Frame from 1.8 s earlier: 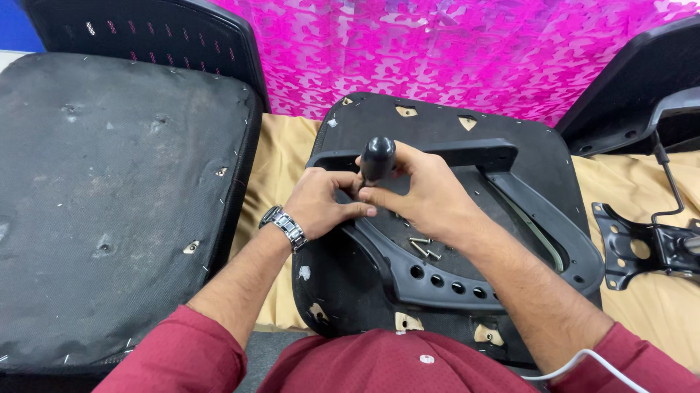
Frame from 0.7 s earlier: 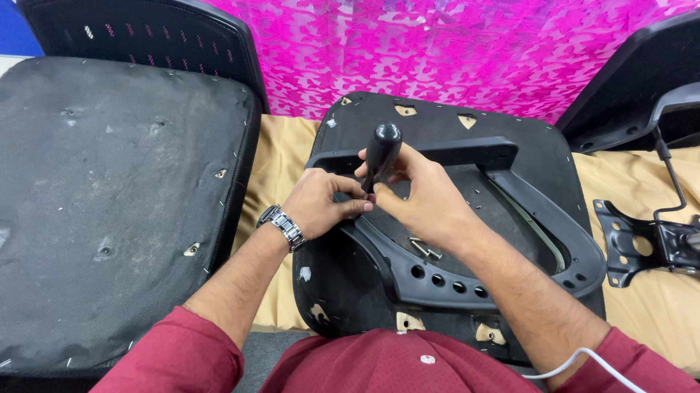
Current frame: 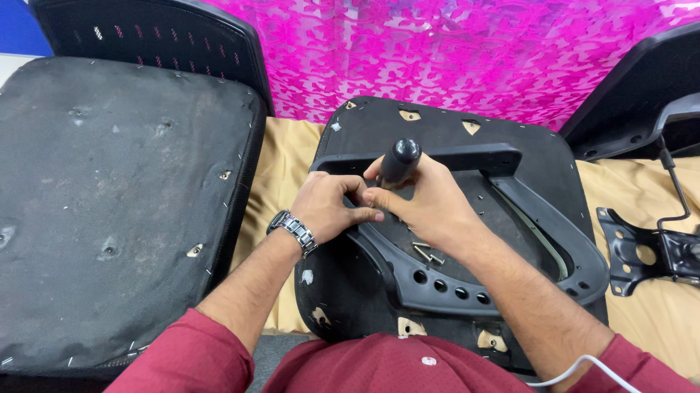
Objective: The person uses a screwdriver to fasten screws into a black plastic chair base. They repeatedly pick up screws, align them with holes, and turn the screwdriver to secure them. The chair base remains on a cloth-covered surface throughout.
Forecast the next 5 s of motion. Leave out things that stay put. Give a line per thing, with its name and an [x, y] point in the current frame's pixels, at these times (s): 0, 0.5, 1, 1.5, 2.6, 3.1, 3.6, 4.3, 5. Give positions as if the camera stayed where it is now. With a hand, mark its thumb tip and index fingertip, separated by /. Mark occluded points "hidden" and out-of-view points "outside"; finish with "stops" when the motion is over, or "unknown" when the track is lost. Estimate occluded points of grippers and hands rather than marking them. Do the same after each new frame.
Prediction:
black-handled screwdriver: [398, 166] [384, 162] [388, 160] [396, 162] [394, 163] [380, 165] [400, 163] [395, 166] [385, 160]
right hand: [368, 197]/[375, 176] [368, 192]/[374, 163] [376, 192]/[372, 157] [376, 196]/[373, 159] [366, 196]/[371, 170] [369, 199]/[367, 175] [365, 193]/[376, 170] [366, 196]/[375, 172] [367, 190]/[364, 162]

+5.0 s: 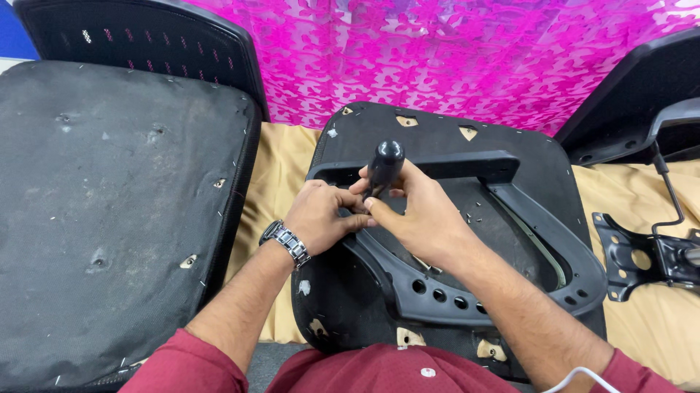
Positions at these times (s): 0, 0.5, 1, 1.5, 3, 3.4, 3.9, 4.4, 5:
black-handled screwdriver: [383, 170] [400, 167] [396, 173] [388, 180] [378, 173] [385, 171] [407, 179] [381, 160] [375, 175]
right hand: [365, 201]/[361, 171] [370, 203]/[372, 170] [367, 206]/[376, 183] [364, 211]/[363, 184] [369, 208]/[364, 178] [367, 207]/[365, 172] [365, 208]/[376, 185] [374, 199]/[386, 189] [363, 210]/[361, 184]

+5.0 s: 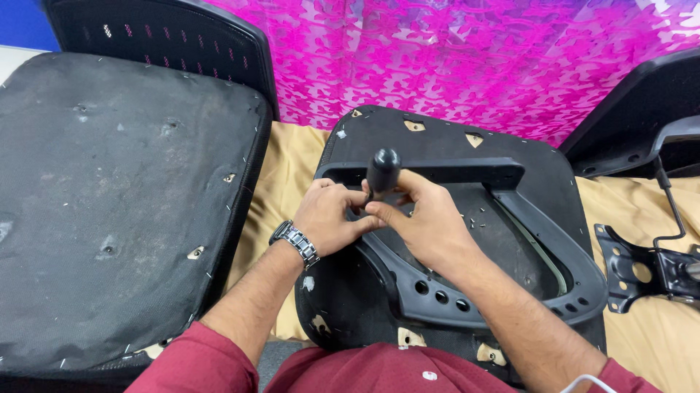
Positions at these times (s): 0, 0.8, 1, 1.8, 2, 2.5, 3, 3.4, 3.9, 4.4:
black-handled screwdriver: [382, 176] [413, 178] [410, 166] [395, 168] [409, 173] [417, 168] [404, 167] [416, 160] stops
left hand: [382, 224]/[368, 213] [382, 225]/[366, 216] [384, 221]/[375, 213] [383, 221]/[376, 214] [383, 224]/[367, 213] [377, 216]/[373, 209] [379, 220]/[366, 211] [371, 201]/[373, 202] stops
right hand: [369, 209]/[368, 185] [378, 205]/[388, 185] [383, 198]/[384, 172] [376, 201]/[376, 164] [372, 202]/[381, 181] [380, 197]/[391, 165] [381, 198]/[386, 169] [393, 191]/[396, 159] stops

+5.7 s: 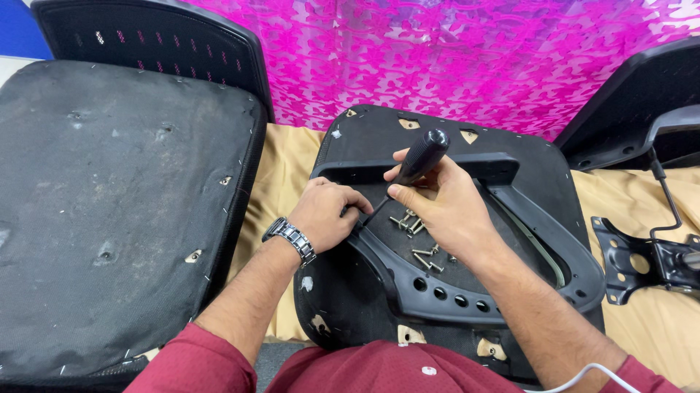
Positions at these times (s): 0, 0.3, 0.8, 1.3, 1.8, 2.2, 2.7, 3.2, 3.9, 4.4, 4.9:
black-handled screwdriver: [418, 162] [419, 161] [440, 156] [423, 166] [421, 166] [421, 168] [431, 163] [431, 186] [439, 223] [437, 222] [420, 238]
left hand: [353, 212]/[368, 213] [353, 213]/[365, 218] [353, 214]/[363, 220] [355, 214]/[363, 220] [353, 213]/[362, 221] [352, 216]/[357, 226] [355, 220]/[358, 226] [362, 233]/[352, 218] [361, 225]/[363, 226] [363, 225]/[365, 227] [366, 221]/[362, 229]
right hand: [394, 191]/[397, 160] [394, 191]/[398, 159] [415, 183]/[420, 151] [397, 194]/[400, 165] [395, 195]/[398, 166] [395, 196]/[398, 166] [406, 192]/[409, 161] [407, 211]/[410, 181] [410, 235]/[416, 216] [408, 236]/[414, 216] [379, 256]/[402, 230]

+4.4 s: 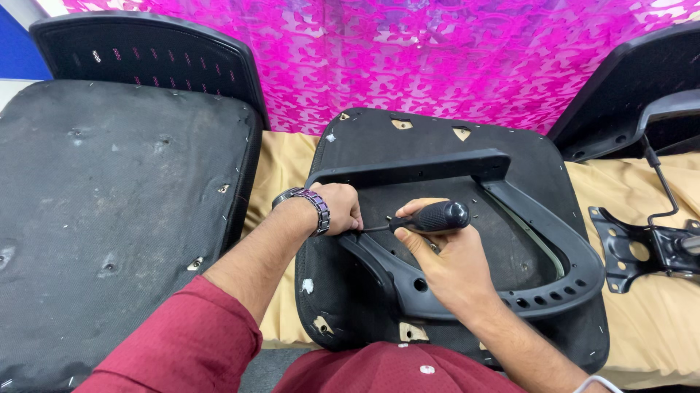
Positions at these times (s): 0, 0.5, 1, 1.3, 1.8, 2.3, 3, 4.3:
black-handled screwdriver: [427, 219] [410, 236] [418, 234] [420, 232] [425, 241] [424, 230] [452, 229] [464, 234]
right hand: [399, 235]/[404, 215] [370, 256]/[391, 230] [376, 243]/[396, 227] [382, 240]/[397, 221] [385, 247]/[403, 224] [391, 241]/[403, 217] [416, 233]/[430, 211] [429, 240]/[441, 220]

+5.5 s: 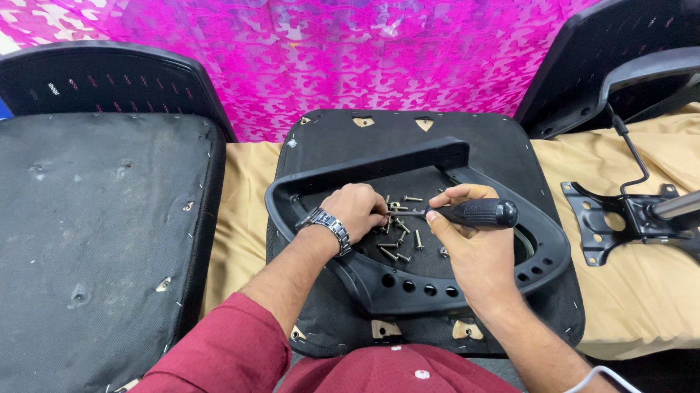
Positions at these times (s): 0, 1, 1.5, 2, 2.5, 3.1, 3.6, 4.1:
black-handled screwdriver: [468, 213] [349, 180] [313, 160] [288, 136] [273, 129] [269, 133] [271, 132] [278, 133]
left hand: [385, 220]/[384, 214] [275, 189]/[285, 187] [266, 186]/[275, 180] [272, 189]/[278, 173] [283, 188]/[283, 180] [292, 185]/[294, 178] [298, 188]/[282, 186] [296, 189]/[289, 176]
right hand: [429, 219]/[448, 195] [317, 194]/[331, 176] [284, 174]/[298, 159] [274, 163]/[283, 139] [269, 160]/[276, 134] [262, 165]/[260, 138] [275, 166]/[270, 133] [270, 172]/[276, 152]

